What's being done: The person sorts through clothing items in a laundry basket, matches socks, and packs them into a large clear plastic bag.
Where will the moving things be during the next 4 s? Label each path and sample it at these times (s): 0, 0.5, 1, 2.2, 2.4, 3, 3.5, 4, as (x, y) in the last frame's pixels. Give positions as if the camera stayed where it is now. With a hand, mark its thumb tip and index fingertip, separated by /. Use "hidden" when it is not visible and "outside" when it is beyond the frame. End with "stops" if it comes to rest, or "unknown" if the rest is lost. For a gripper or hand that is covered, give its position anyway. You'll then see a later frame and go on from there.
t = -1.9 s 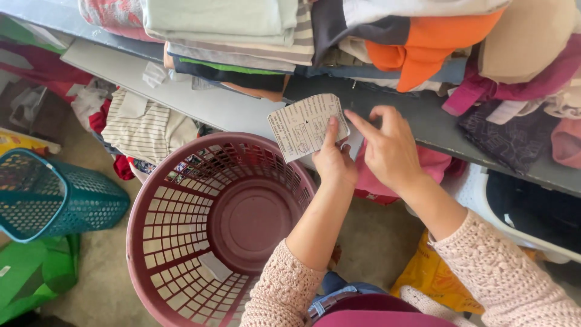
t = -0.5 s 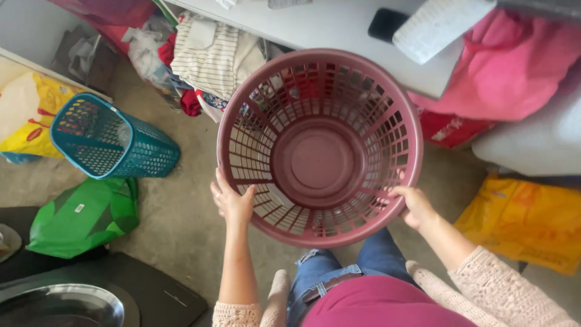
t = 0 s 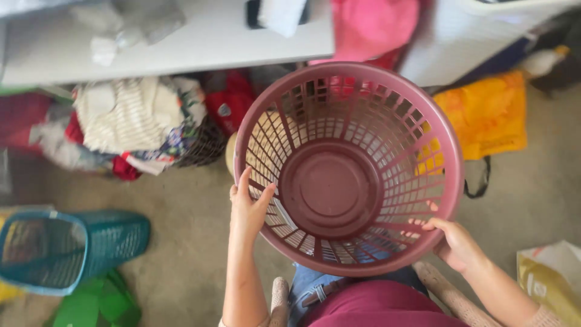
maroon round laundry basket: (343, 173) (472, 185) (445, 178) (356, 175) stops
left hand: (272, 187)/(244, 167) (395, 182)/(379, 159) (378, 204)/(361, 188) (256, 223)/(236, 207) (214, 244)/(194, 232) (79, 273)/(68, 263) (43, 234)/(38, 221) outside
right hand: (427, 226)/(425, 202) (489, 256)/(490, 244) (461, 212)/(460, 209) (323, 206)/(318, 203) (276, 201)/(271, 198) (129, 152)/(123, 144) (119, 84)/(125, 76) (26, 136)/(48, 129)

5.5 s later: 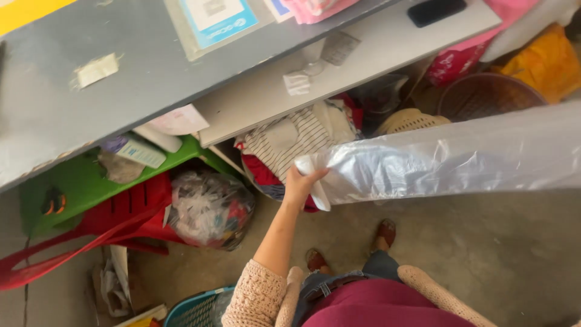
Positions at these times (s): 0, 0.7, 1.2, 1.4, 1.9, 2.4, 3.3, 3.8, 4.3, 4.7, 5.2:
white roll of plastic bags: (313, 182) (408, 112) (422, 76) (403, 56) (392, 60) (409, 62) (403, 74) (387, 79) (303, 66) (276, 113) hidden
large clear plastic bag: (463, 159) (461, 140) (471, 142) (473, 127) (478, 131) (431, 105) (425, 94) (421, 98) (473, 83) (419, 116) (375, 124)
left hand: (326, 171)/(321, 165) (428, 106)/(423, 88) (439, 68)/(435, 54) (429, 45)/(428, 32) (417, 44)/(419, 34) (454, 49)/(452, 46) (426, 43)/(426, 45) (411, 41)/(408, 50) (299, 27)/(304, 35) (267, 89)/(269, 95) (295, 88)/(298, 91)
right hand: (578, 100)/(516, 85) (471, 110)/(457, 121) (512, 102)/(497, 108) (517, 100)/(503, 104) (534, 115)/(520, 117) (448, 70)/(433, 72) (442, 61)/(431, 70) (428, 57)/(419, 63) (506, 39)/(493, 52) (435, 69)/(429, 86) (407, 93)/(396, 91)

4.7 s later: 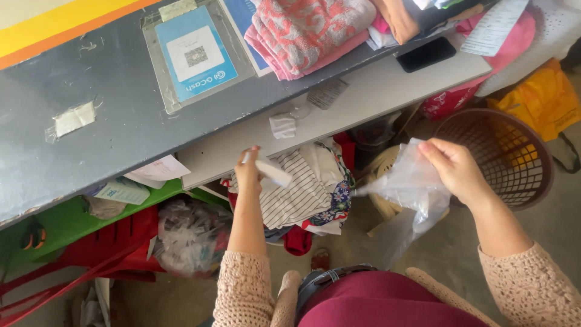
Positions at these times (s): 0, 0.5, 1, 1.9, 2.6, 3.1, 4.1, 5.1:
large clear plastic bag: (409, 193) (365, 192) (405, 200) (560, 211) (488, 205) (551, 206) (505, 170) (528, 187)
left hand: (258, 146)/(260, 150) (286, 146)/(291, 144) (376, 166)/(380, 164) (449, 234)/(441, 231) (433, 171)/(432, 183) (561, 142)/(572, 140) (560, 138)/(551, 150) (444, 140)/(451, 141)
right hand: (424, 147)/(419, 161) (397, 163)/(386, 157) (496, 181)/(483, 183) outside (550, 192)/(556, 184) (567, 166)/(540, 162) outside/(579, 142) outside/(578, 159)

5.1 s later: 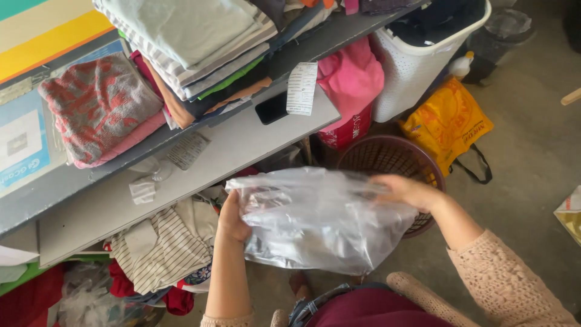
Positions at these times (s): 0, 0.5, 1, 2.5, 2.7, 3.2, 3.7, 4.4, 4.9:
large clear plastic bag: (322, 220) (326, 223) (333, 212) (334, 204) (340, 192) (353, 171) (352, 156) (345, 154) (339, 152)
left hand: (240, 186)/(254, 185) (267, 191)/(274, 193) (286, 192)/(294, 190) (266, 231)/(261, 213) (300, 224)/(288, 167) (319, 171)/(316, 154) (326, 168)/(319, 153) (319, 149)/(316, 149) (325, 150)/(319, 145)
right hand: (375, 196)/(366, 187) (376, 204)/(370, 193) (386, 194)/(382, 178) (386, 163)/(380, 166) (367, 148)/(362, 152) (402, 26)/(403, 16) outside (362, 145)/(361, 134) (415, 51)/(411, 44)

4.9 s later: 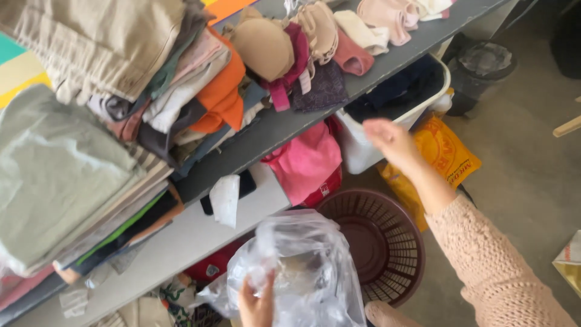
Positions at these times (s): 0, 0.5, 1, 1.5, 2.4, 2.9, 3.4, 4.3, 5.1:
large clear plastic bag: (292, 271) (323, 177) (359, 113) (353, 121) (281, 293) outside outside (259, 303) (260, 291)
left hand: (274, 272)/(269, 263) (383, 140)/(375, 124) (412, 33)/(419, 38) (416, 56)/(415, 52) outside/(212, 270) outside outside/(229, 318) outside outside/(244, 317)
right hand: (367, 139)/(362, 129) (422, 45)/(431, 26) (413, 59)/(418, 41) (420, 49)/(425, 37) (350, 251)/(330, 259) (370, 248)/(367, 257) (275, 256)/(275, 268) (288, 294)/(282, 292) (284, 255)/(269, 252)

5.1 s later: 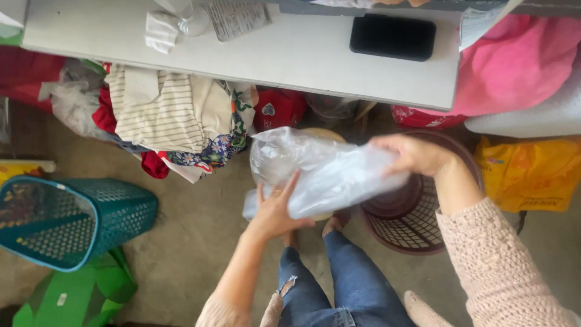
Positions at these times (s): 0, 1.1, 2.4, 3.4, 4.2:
large clear plastic bag: (322, 174) (313, 189) (319, 195) (302, 174) (338, 176)
left hand: (301, 216)/(288, 177) (309, 202)/(306, 197) (284, 169)/(282, 168) (324, 183)/(305, 167) (329, 183)/(317, 166)
right hand: (381, 176)/(362, 152) (354, 155)/(353, 148) (347, 206)/(345, 197) (367, 181)/(366, 175) (388, 171)/(395, 164)

